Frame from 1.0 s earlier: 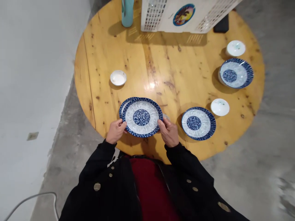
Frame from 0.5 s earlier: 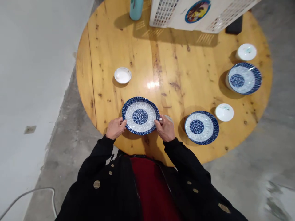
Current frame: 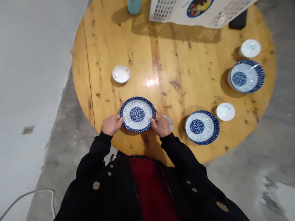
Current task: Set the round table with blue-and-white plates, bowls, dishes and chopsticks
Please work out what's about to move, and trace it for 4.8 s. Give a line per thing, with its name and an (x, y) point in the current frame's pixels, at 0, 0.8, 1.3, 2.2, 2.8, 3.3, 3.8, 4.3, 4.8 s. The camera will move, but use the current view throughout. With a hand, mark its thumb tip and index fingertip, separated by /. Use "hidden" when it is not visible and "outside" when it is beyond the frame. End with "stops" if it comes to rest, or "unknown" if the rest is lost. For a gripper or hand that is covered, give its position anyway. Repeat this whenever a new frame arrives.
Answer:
blue-and-white plate: (137, 114) (136, 113) (159, 132) (242, 175) (220, 130) (207, 124) (205, 124) (205, 122) (205, 128)
left hand: (123, 118)/(119, 125) (122, 113)/(118, 117) (146, 128)/(139, 132) (230, 170)/(223, 171) (202, 129)/(196, 127) (195, 126)/(185, 125) (194, 126)/(184, 124) (196, 121)/(183, 117) (195, 124)/(189, 126)
right hand: (152, 119)/(156, 111) (152, 117)/(152, 114) (175, 141)/(176, 139) (265, 186)/(249, 174) (243, 133)/(233, 132) (223, 124)/(220, 120) (220, 124)/(218, 117) (220, 120)/(216, 117) (219, 128)/(216, 128)

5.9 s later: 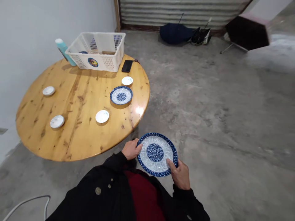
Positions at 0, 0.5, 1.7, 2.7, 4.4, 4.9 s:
blue-and-white plate: (156, 153) (156, 119) (125, 94) (122, 96) (139, 97) (163, 76)
left hand: (141, 144)/(140, 147) (142, 116)/(142, 119) (115, 99)/(115, 102) (113, 100)/(112, 102) (130, 93)/(130, 97) (154, 73)/(152, 78)
right hand: (168, 158)/(168, 161) (165, 117)/(167, 121) (132, 88)/(133, 91) (129, 91)/(128, 89) (144, 91)/(144, 96) (170, 69)/(168, 75)

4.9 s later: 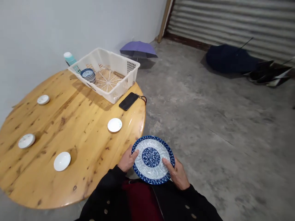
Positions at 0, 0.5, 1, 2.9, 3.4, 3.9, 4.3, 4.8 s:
blue-and-white plate: (152, 159) (172, 135) (142, 84) (112, 87) (111, 89) stops
left hand: (140, 150)/(140, 147) (156, 128)/(155, 130) (129, 91)/(130, 99) (111, 96)/(112, 94) unknown
right hand: (164, 158)/(162, 157) (180, 129)/(176, 131) (147, 79)/(148, 83) unknown

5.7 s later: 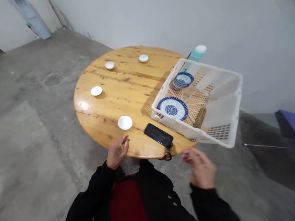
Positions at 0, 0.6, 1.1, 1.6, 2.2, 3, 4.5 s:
left hand: (128, 142)/(130, 137) (81, 165)/(88, 160) (65, 131)/(71, 130) (57, 108)/(64, 110) (50, 90)/(56, 92) (80, 60)/(84, 64) unknown
right hand: (187, 151)/(189, 150) (91, 165)/(95, 163) (80, 133)/(82, 133) (65, 114)/(67, 115) (56, 99)/(58, 99) (76, 71)/(79, 75) (92, 70)/(92, 73)

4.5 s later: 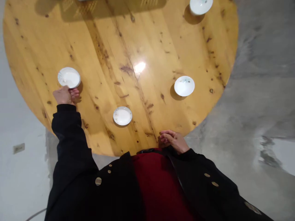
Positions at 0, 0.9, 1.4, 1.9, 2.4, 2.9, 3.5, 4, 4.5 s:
small white dish: hidden (123, 117) (120, 115) (122, 114) (175, 93) (179, 85) (177, 84) (177, 85) (199, 107)
right hand: (161, 134)/(161, 134) (131, 115)/(130, 110) (130, 113)/(129, 109) (132, 114)/(131, 116) (191, 89)/(183, 89) (197, 77)/(189, 75) (194, 77)/(186, 75) (193, 83)/(190, 84) (218, 106)/(209, 106)

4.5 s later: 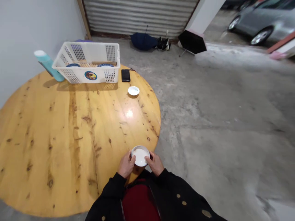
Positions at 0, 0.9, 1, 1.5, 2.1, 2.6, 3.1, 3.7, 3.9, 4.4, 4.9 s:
small white dish: (140, 156) (199, 143) (203, 143) (198, 123) (161, 92) (140, 87) (135, 90) (135, 91) (135, 91) (134, 92) (138, 88)
right hand: (145, 156)/(143, 155) (204, 145)/(196, 143) (209, 144)/(201, 142) (204, 121)/(197, 123) (165, 90)/(161, 92) (143, 83)/(139, 85) (137, 86)/(133, 88) (136, 87)/(133, 89) (136, 87)/(132, 89) (135, 90)/(133, 91) (139, 85)/(136, 88)

